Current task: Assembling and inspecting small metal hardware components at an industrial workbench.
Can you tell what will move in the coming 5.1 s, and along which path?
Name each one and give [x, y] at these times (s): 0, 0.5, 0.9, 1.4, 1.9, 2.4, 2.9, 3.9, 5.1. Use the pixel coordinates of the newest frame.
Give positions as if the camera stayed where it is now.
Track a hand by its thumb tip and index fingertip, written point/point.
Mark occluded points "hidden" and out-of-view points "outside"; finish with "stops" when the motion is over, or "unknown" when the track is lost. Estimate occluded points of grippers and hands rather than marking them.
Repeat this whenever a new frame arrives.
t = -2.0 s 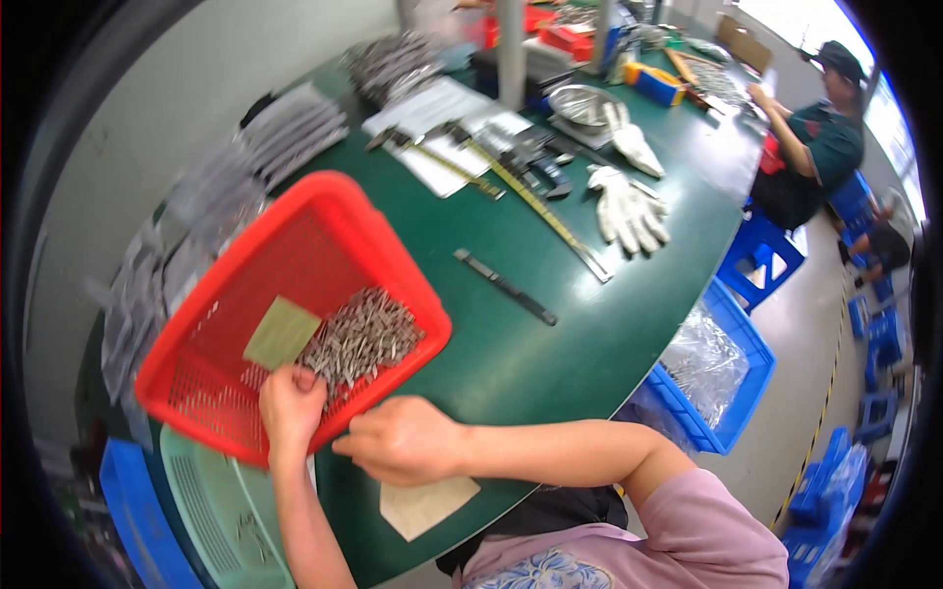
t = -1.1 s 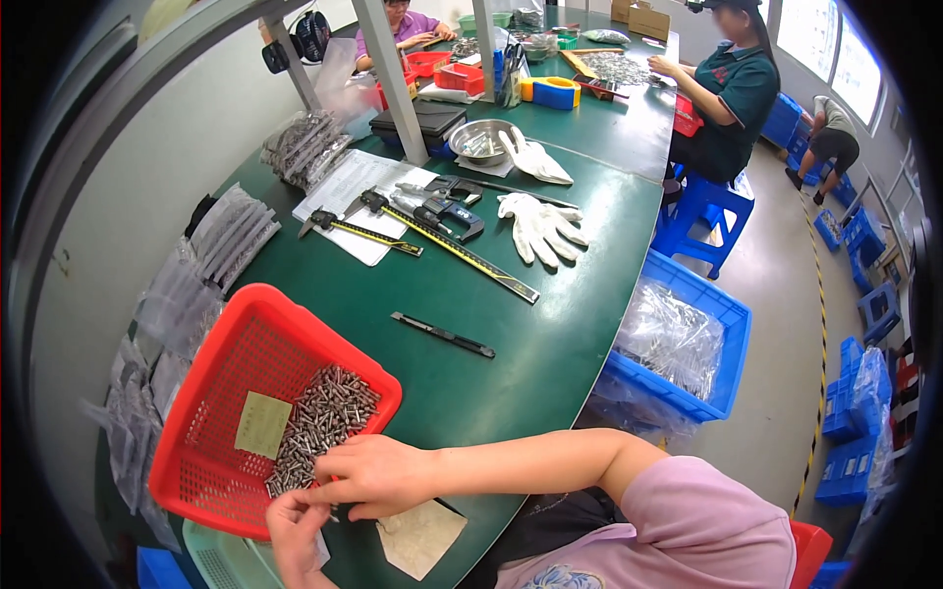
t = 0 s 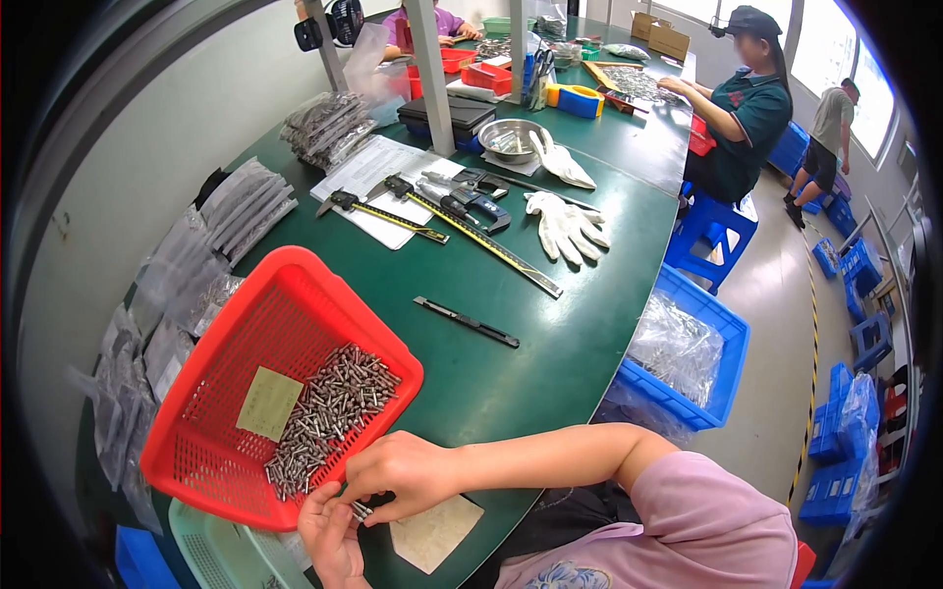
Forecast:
bunch of small steel pins: [361, 509] [372, 488] [379, 492] [387, 496] [382, 492] [383, 498] [387, 502] stops
left hand: [342, 503]/[330, 482] [348, 489]/[349, 477] [366, 495]/[382, 492] [380, 499]/[383, 494] [360, 492]/[385, 490] [357, 502]/[384, 505] [362, 506]/[386, 500] [357, 508]/[389, 491] [396, 515]/[390, 501]
right hand: [375, 521]/[351, 502] [378, 497]/[355, 479] [384, 502]/[353, 483] [387, 506]/[351, 482] [384, 503]/[351, 483] [384, 518]/[361, 493] [388, 523]/[360, 495] [385, 518]/[352, 494] [390, 517]/[356, 488]

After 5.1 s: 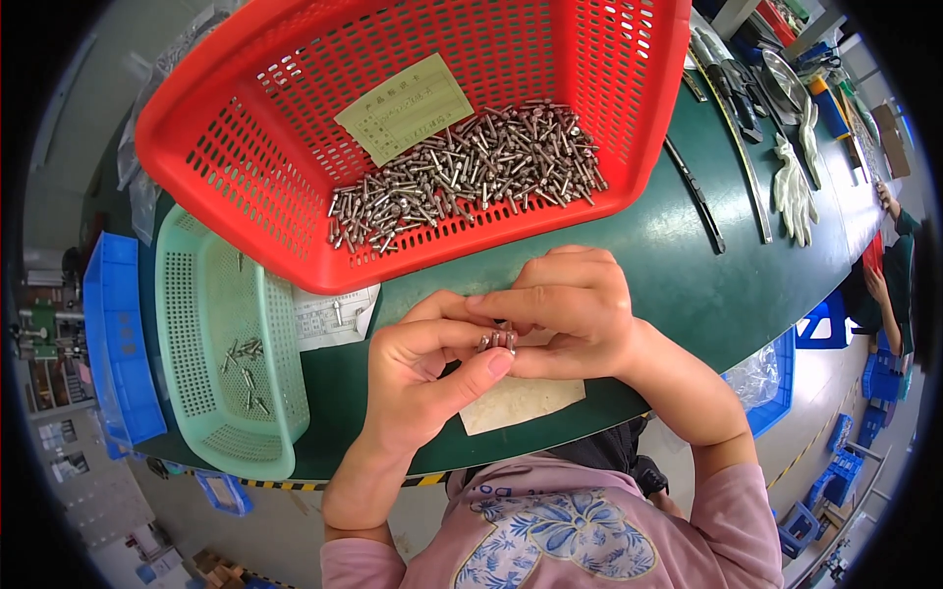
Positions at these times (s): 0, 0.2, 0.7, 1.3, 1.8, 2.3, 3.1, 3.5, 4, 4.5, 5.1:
bunch of small steel pins: [498, 340] [504, 350] [517, 373] [468, 341] [243, 377] hidden hidden hidden hidden hidden hidden
bunch of small steel pins: hidden hidden hidden hidden hidden hidden hidden hidden [381, 164] [430, 252] [488, 290]
left hand: [502, 358]/[507, 336] [503, 358]/[515, 328] [497, 348]/[523, 341] [428, 333]/[440, 324] [257, 379]/[245, 373] [387, 253]/[379, 254] [435, 174]/[397, 170] [402, 159]/[397, 158] [371, 171]/[363, 166] [416, 256]/[417, 240] [473, 290]/[479, 279]
right hand: [486, 354]/[476, 297] [487, 347]/[482, 288] [496, 330]/[487, 275] [533, 282]/[508, 212] outside outside [549, 314]/[530, 321] [557, 308]/[538, 311] [538, 274]/[523, 265] [494, 204]/[510, 196] [502, 276]/[489, 265]

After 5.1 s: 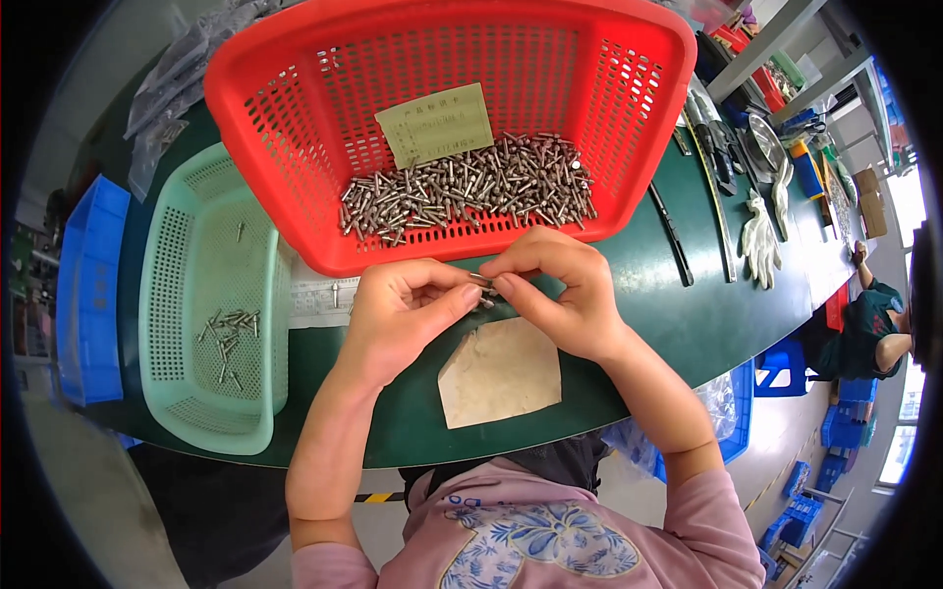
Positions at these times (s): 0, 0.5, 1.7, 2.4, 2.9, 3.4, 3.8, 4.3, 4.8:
bunch of small steel pins: [485, 292] [476, 313] [490, 318] [492, 309] [493, 326] [499, 325] [495, 317] [501, 319] [503, 331]
left hand: [471, 290]/[477, 282] [462, 297]/[468, 292] [477, 304]/[475, 277] [468, 288]/[476, 291] [486, 314]/[493, 319] [489, 312]/[500, 321] [481, 292]/[500, 310] [474, 303]/[482, 321] [465, 311]/[485, 329]
right hand: [500, 280]/[490, 269] [491, 323]/[480, 293] [497, 332]/[492, 297] [492, 325]/[488, 287] [482, 342]/[471, 289] [478, 352]/[472, 289] [479, 327]/[478, 282] [481, 340]/[484, 282] [480, 349]/[484, 307]

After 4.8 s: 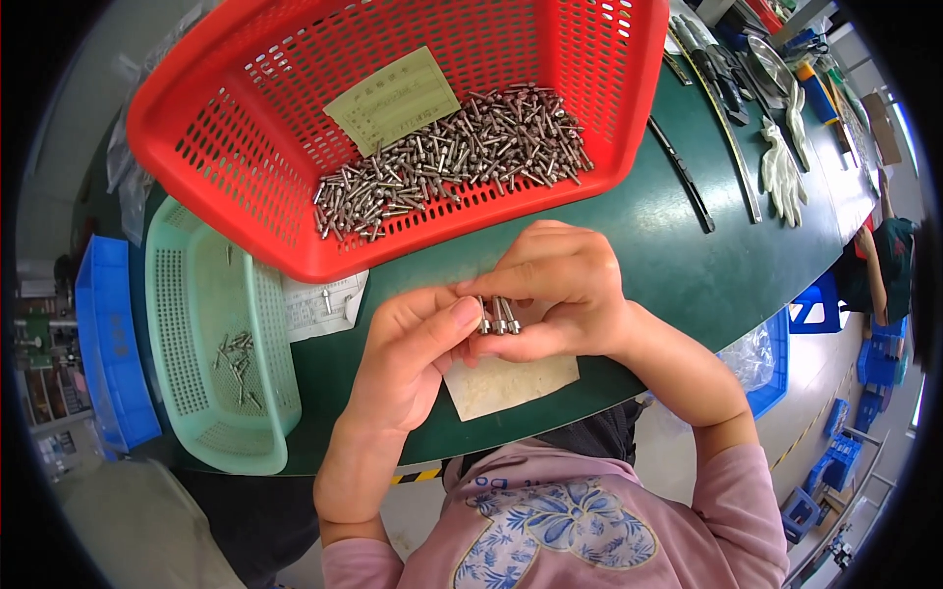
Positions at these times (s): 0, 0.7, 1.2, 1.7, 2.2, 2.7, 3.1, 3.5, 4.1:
left hand: [452, 301]/[480, 315] [455, 310]/[492, 326] [452, 308]/[496, 306] [456, 309]/[486, 321] [444, 309]/[477, 300] [498, 343]/[501, 330] [503, 338]/[507, 322] [504, 341]/[510, 314] [508, 343]/[507, 316]
right hand: [477, 339]/[472, 295] [475, 354]/[468, 300] [475, 353]/[468, 299] [477, 345]/[468, 293] [481, 327]/[477, 276] [481, 334]/[464, 285] [483, 328]/[462, 272] [480, 328]/[467, 268] [479, 333]/[469, 277]

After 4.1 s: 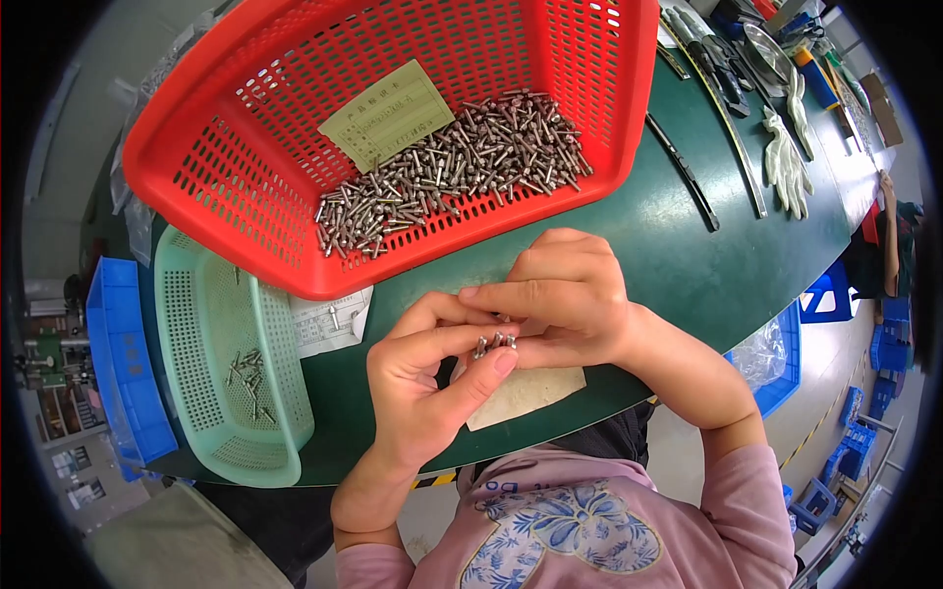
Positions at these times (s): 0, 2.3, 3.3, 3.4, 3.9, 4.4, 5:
bunch of small steel pins: [495, 343] [492, 338] [500, 344] [449, 345] hidden hidden hidden
left hand: [511, 354]/[509, 327] [506, 349]/[501, 332] [484, 341]/[485, 315] [420, 348]/[409, 325] [260, 389]/[241, 376] [393, 228]/[393, 216] [369, 210]/[368, 209]
right hand: [483, 344]/[470, 291] [481, 347]/[462, 302] [495, 317]/[476, 274] [509, 291]/[498, 259] [510, 275]/[499, 266] [499, 293]/[490, 279] [492, 287]/[491, 274]

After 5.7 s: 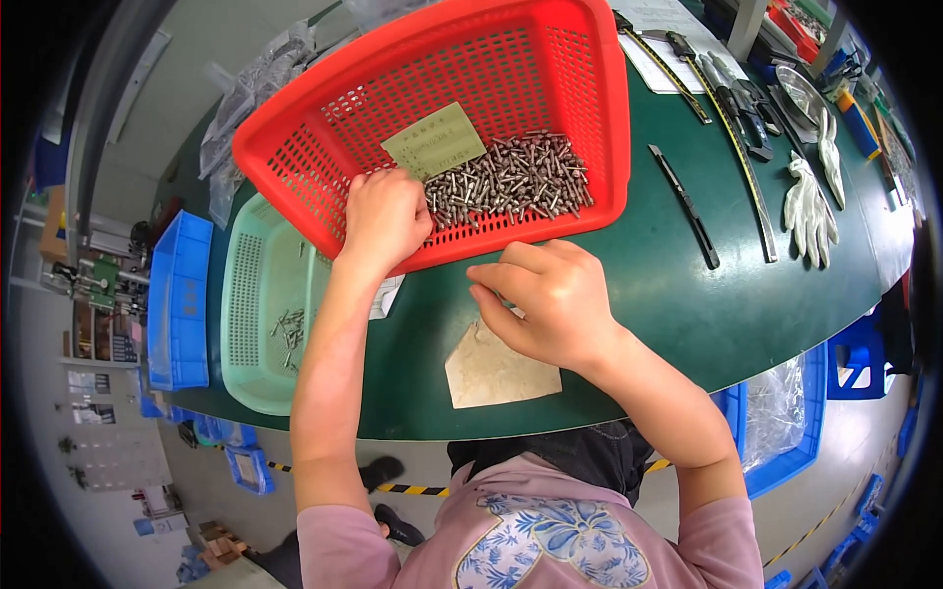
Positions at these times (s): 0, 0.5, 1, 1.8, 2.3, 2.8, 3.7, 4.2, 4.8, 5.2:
bunch of small steel pins: hidden [429, 239] hidden hidden hidden hidden [439, 289] [484, 291] [485, 317] [478, 339]
left hand: [415, 209]/[411, 211] [416, 237]/[410, 233] [435, 224]/[430, 221] [426, 256]/[426, 252] [422, 262]/[427, 250] [417, 264]/[433, 253] [422, 273]/[444, 257] [440, 285]/[468, 284] [446, 309]/[476, 313] [479, 334]/[473, 309]
right hand: [488, 291]/[490, 282] [496, 285]/[496, 276] [496, 223]/[511, 229] [443, 288]/[462, 277] [440, 298]/[443, 265] [439, 299]/[437, 266] [437, 312]/[429, 269] [468, 316]/[468, 265] [464, 335]/[463, 288] [459, 360]/[458, 318]

